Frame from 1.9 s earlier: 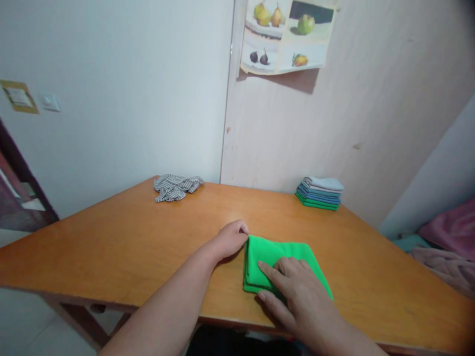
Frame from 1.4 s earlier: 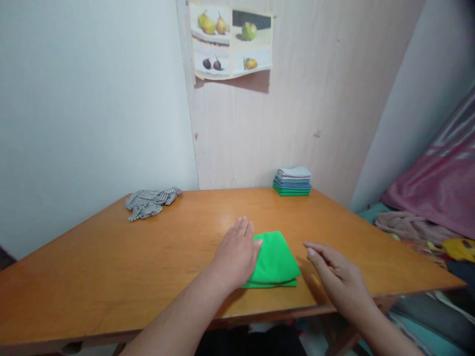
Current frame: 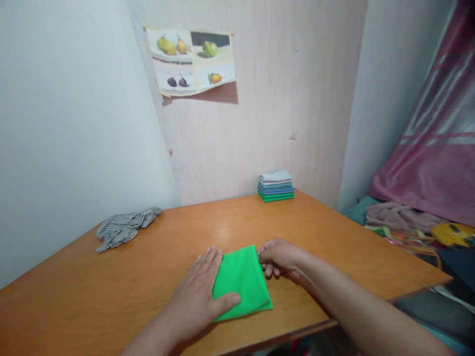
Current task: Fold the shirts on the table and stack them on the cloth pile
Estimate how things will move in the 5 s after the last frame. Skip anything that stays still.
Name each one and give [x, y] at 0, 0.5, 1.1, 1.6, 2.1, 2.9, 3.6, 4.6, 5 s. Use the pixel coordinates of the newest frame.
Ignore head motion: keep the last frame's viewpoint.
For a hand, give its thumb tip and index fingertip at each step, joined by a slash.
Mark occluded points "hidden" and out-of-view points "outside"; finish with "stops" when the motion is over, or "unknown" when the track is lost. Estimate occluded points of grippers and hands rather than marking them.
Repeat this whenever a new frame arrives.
left hand: [234, 299]/[221, 255] [237, 310]/[223, 255] [238, 312]/[223, 256] [240, 308]/[224, 255] [240, 295]/[223, 255] [233, 321]/[232, 275] [233, 317]/[232, 276] [196, 272]/[203, 272] [205, 268]/[213, 267]
right hand: [260, 262]/[260, 263] [258, 261]/[261, 261] [261, 243]/[267, 251] [237, 293]/[237, 258] [246, 289]/[245, 257] [270, 306]/[255, 288] [265, 278]/[255, 260] [228, 280]/[234, 254] [233, 281]/[235, 255]

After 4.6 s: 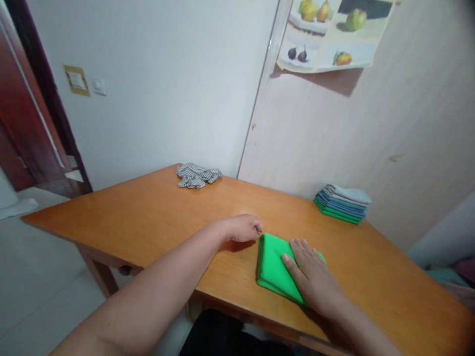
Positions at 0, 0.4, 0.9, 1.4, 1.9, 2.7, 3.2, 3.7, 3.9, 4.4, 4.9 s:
green shirt: [284, 267] [286, 268] [285, 269] [306, 274] [304, 268] [297, 262] [306, 269] [325, 282] [328, 288] [324, 308] [328, 323]
left hand: [256, 240]/[260, 243] [263, 241]/[269, 243] [261, 237]/[266, 237] [296, 275]/[297, 270] [307, 294]/[298, 284] [293, 284]/[297, 280] [299, 297]/[311, 272] [313, 280]/[311, 271] [320, 277]/[313, 268] [326, 285]/[317, 274] [331, 298]/[332, 275]
right hand: [284, 263]/[289, 243] [288, 266]/[291, 245] [287, 263]/[290, 242] [353, 276]/[343, 264] [323, 310]/[322, 282] [323, 303]/[307, 275] [325, 288]/[315, 266] [348, 294]/[339, 255] [352, 308]/[341, 265] [351, 293]/[356, 296] [367, 310]/[353, 307]

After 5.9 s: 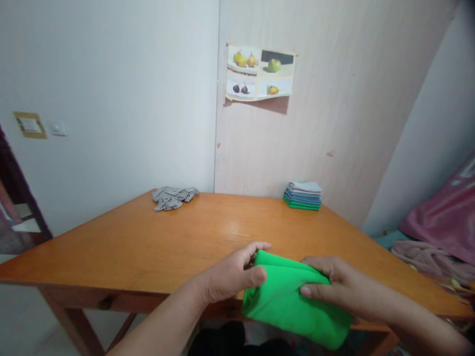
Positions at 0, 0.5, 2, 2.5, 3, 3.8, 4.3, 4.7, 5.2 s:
green shirt: [294, 300] [293, 302] [263, 256] [261, 259] [258, 256] [262, 259] stops
left hand: [267, 271]/[271, 249] [273, 276]/[269, 260] [240, 286]/[245, 272] [241, 290]/[245, 278] [243, 294]/[247, 279] [239, 241]/[244, 242] [240, 240]/[244, 242] [239, 242]/[243, 242] [235, 236]/[240, 236]
right hand: [304, 292]/[301, 289] [305, 299]/[297, 294] [289, 272]/[279, 255] [265, 255]/[269, 239] [250, 258]/[252, 236] [250, 264]/[253, 240] [250, 265]/[249, 241] [248, 266]/[247, 243] [246, 264]/[246, 242]

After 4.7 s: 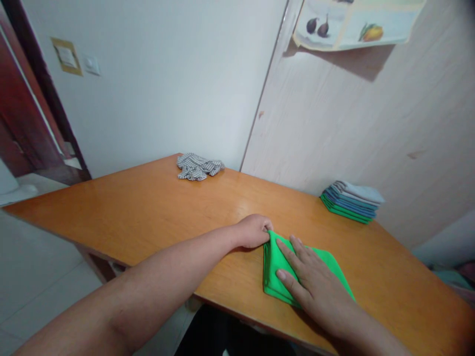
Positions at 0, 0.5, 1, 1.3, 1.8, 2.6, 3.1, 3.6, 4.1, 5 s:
green shirt: [298, 272] [298, 270] [306, 275] [316, 280] [305, 274] [304, 273] [320, 282] [309, 275] [312, 279] [348, 345]
left hand: [267, 238]/[271, 239] [265, 231]/[270, 232] [288, 230]/[290, 230] [318, 259]/[308, 241] [319, 290]/[302, 244] [320, 290]/[301, 244] [304, 262]/[303, 256] [292, 292]/[301, 282] [293, 245]/[295, 241] [355, 347]/[318, 297]
right hand: [280, 275]/[280, 244] [278, 274]/[278, 243] [322, 244]/[315, 224] [351, 244]/[332, 231] [318, 249]/[312, 234] [321, 257]/[316, 240] [423, 317]/[380, 297] [348, 345]/[331, 307] outside outside/[311, 342]

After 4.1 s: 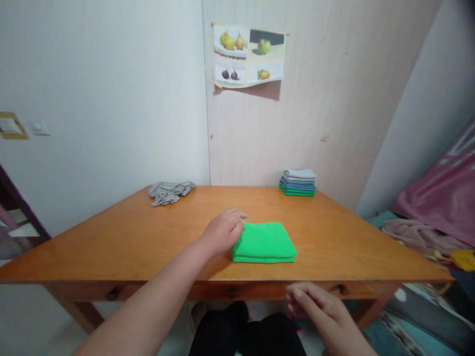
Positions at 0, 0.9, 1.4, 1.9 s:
green shirt: [263, 242] [288, 273] [301, 269] [323, 213]
left hand: [245, 224]/[249, 222] [286, 269]/[271, 254] [274, 236]/[268, 236] [263, 220]/[257, 223]
right hand: [294, 292]/[289, 303] [284, 289]/[272, 285] [306, 278]/[301, 273] [329, 217]/[328, 215]

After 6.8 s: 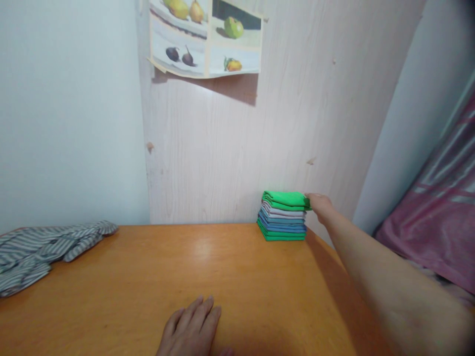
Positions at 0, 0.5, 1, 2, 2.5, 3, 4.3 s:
green shirt: [286, 200] [287, 200] [284, 199] [260, 272] [222, 345] [209, 344] hidden

